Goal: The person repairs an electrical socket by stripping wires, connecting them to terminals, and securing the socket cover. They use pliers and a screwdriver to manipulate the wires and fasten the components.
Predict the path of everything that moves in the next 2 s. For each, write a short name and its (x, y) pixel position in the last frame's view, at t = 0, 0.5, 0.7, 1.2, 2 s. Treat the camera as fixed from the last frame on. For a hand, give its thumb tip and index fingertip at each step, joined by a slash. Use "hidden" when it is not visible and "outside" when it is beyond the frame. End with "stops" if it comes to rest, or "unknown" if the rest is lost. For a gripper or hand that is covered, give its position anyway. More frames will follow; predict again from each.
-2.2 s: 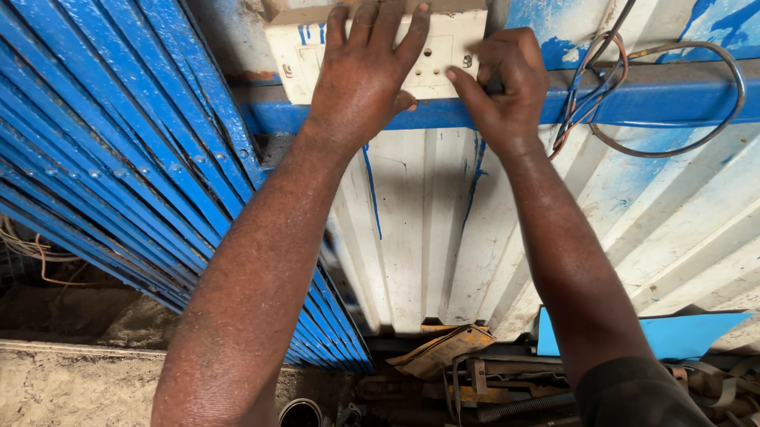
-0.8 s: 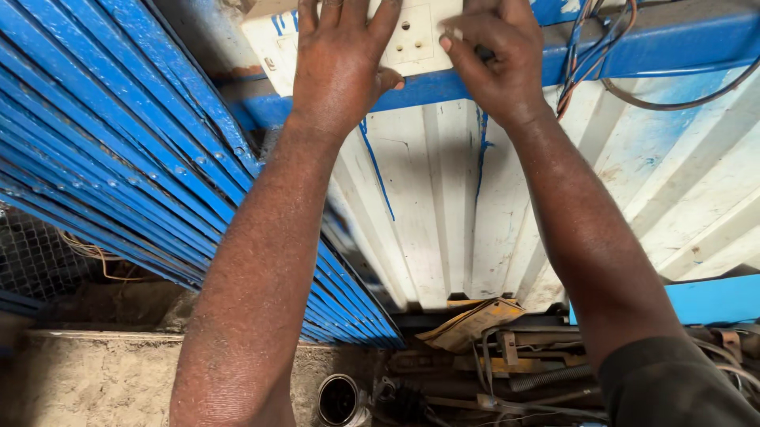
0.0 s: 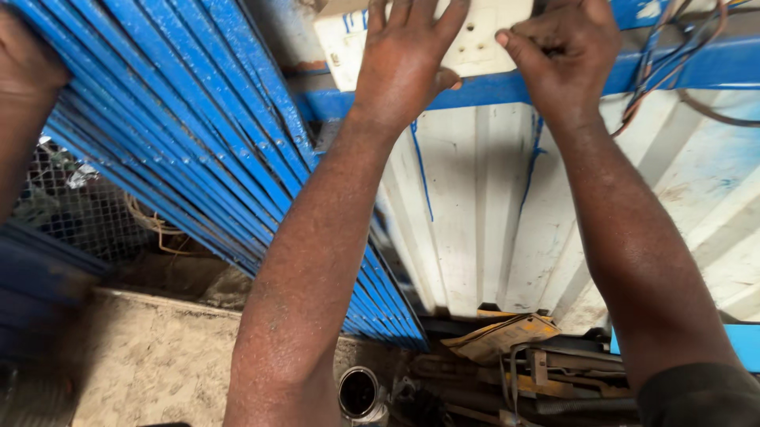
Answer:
left hand: (449, 85)/outside (450, 73)/(451, 6) (451, 79)/outside (454, 78)/outside (463, 77)/outside
right hand: (501, 41)/(520, 38) (519, 37)/(535, 38) (508, 32)/(524, 35) (516, 31)/(525, 28) (510, 24)/(534, 30)

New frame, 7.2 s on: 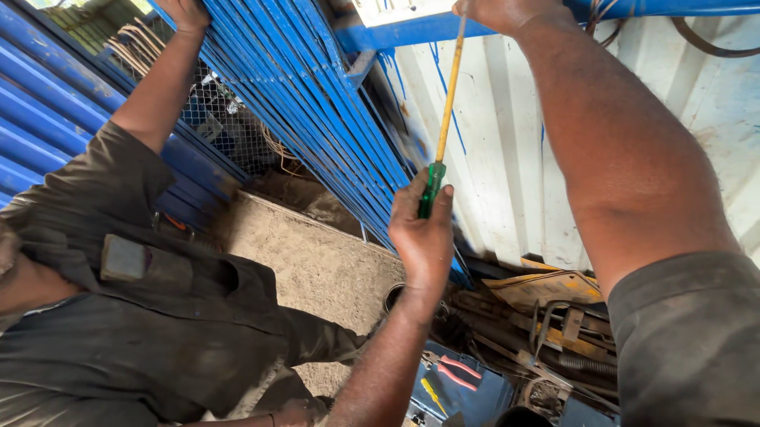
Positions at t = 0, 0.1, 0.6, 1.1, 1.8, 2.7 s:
green-handled screwdriver with yellow shaft: (444, 130) (441, 125) (440, 115) (433, 109) (450, 104) (437, 106)
left hand: (449, 193)/(433, 171) (443, 187)/(426, 166) (426, 176)/(417, 159) (415, 168)/(407, 155) (436, 172)/(428, 153) (422, 169)/(414, 154)
right hand: (460, 9)/outside (457, 10)/(471, 1) (462, 18)/(476, 12) (465, 18)/(477, 15) (463, 15)/(480, 8) unknown

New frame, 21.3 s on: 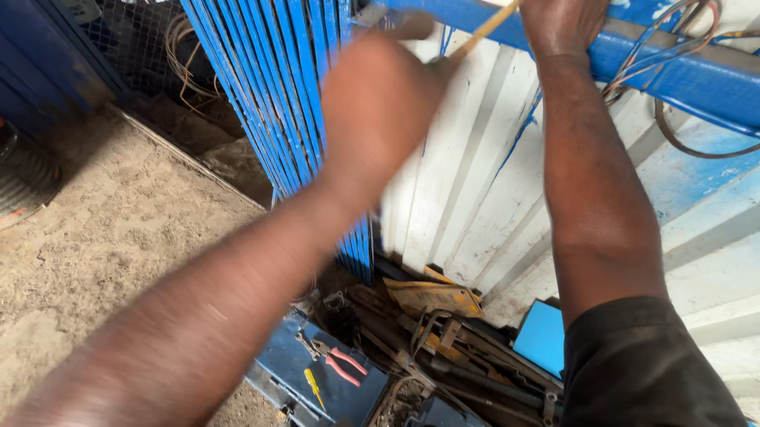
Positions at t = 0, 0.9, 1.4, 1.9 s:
green-handled screwdriver with yellow shaft: (465, 47) (475, 41) (479, 33) (481, 40)
left hand: (449, 50)/(441, 45) (459, 82)/(452, 42) (448, 85)/(436, 67) (448, 96)/(450, 74)

